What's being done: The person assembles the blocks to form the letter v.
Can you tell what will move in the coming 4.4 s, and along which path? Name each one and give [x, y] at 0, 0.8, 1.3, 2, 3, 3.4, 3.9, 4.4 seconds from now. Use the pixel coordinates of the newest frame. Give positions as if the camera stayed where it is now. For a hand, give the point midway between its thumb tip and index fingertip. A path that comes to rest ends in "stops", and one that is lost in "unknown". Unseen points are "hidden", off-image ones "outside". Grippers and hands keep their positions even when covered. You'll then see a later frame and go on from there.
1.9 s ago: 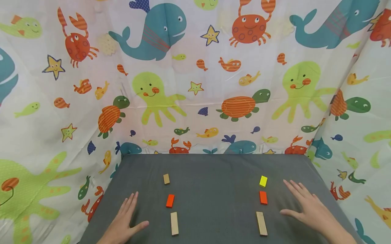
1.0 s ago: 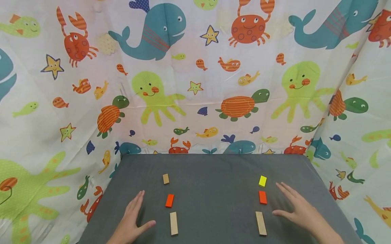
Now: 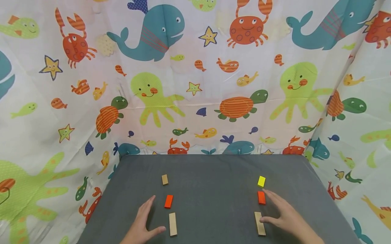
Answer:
long plain wooden block: [173, 224] [173, 224] [173, 224] [173, 224] [176, 220] [180, 218] [185, 218] [187, 217]
long plain wooden block: [260, 224] [260, 224] [260, 224] [259, 223] [257, 219] [255, 216] [252, 215] [248, 214]
left hand: [163, 207] [173, 214] [177, 221] [178, 222] [181, 218] [185, 217] [189, 216] [191, 216]
right hand: [261, 203] [259, 210] [259, 216] [257, 221] [255, 217] [253, 215] [249, 214] [247, 213]

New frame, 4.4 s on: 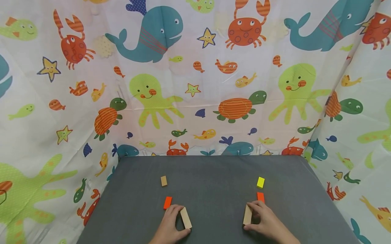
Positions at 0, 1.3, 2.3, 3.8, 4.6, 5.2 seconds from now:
long plain wooden block: [186, 218] [191, 217] [197, 216] [205, 214] stops
long plain wooden block: [247, 215] [233, 211] [226, 211] [219, 213] [218, 214] [218, 215]
left hand: [190, 217] [195, 216] [201, 214] [209, 214] stops
right hand: [246, 214] [231, 210] [224, 210] [218, 211] [216, 214] [218, 207]

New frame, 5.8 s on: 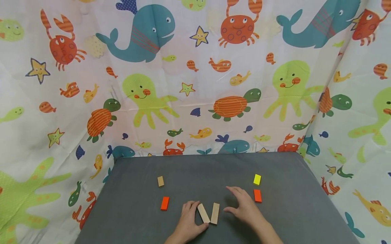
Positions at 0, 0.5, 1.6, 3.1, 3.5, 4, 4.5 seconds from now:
red-orange block: [258, 196] [258, 196] [258, 196] [257, 197] [253, 196] [246, 195] [241, 194]
right hand: [226, 197] [235, 192] [248, 191] [256, 196] [251, 195] [245, 193] [240, 193]

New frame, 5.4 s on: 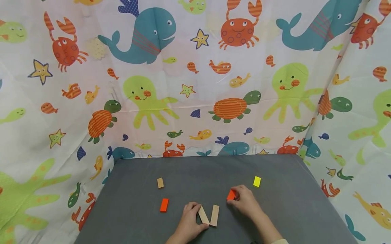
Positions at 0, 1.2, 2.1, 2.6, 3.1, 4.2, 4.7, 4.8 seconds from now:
red-orange block: [232, 195] [220, 195] [218, 198] stops
right hand: [230, 194] [219, 195] [216, 198] [217, 196] [218, 196] [228, 187] [237, 182] [238, 182]

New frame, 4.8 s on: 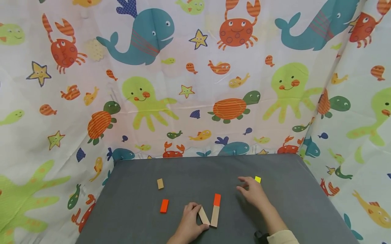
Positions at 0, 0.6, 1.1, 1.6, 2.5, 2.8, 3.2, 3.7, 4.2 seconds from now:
small yellow block: [258, 180] [258, 180] [258, 180] [256, 182] [255, 184] [255, 183] [251, 181] [245, 181] [240, 183]
right hand: [239, 182] [247, 180] [252, 180] [256, 180] [256, 182] [255, 182] [252, 180] [245, 180] [239, 182]

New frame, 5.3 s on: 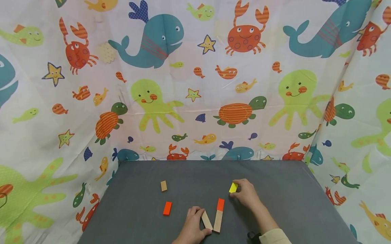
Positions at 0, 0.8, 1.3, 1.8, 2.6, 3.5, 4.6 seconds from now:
small yellow block: [233, 188] [225, 189] [223, 190] [223, 192] stops
right hand: [233, 187] [225, 189] [223, 190] [222, 191] [221, 191] [223, 192] [223, 196]

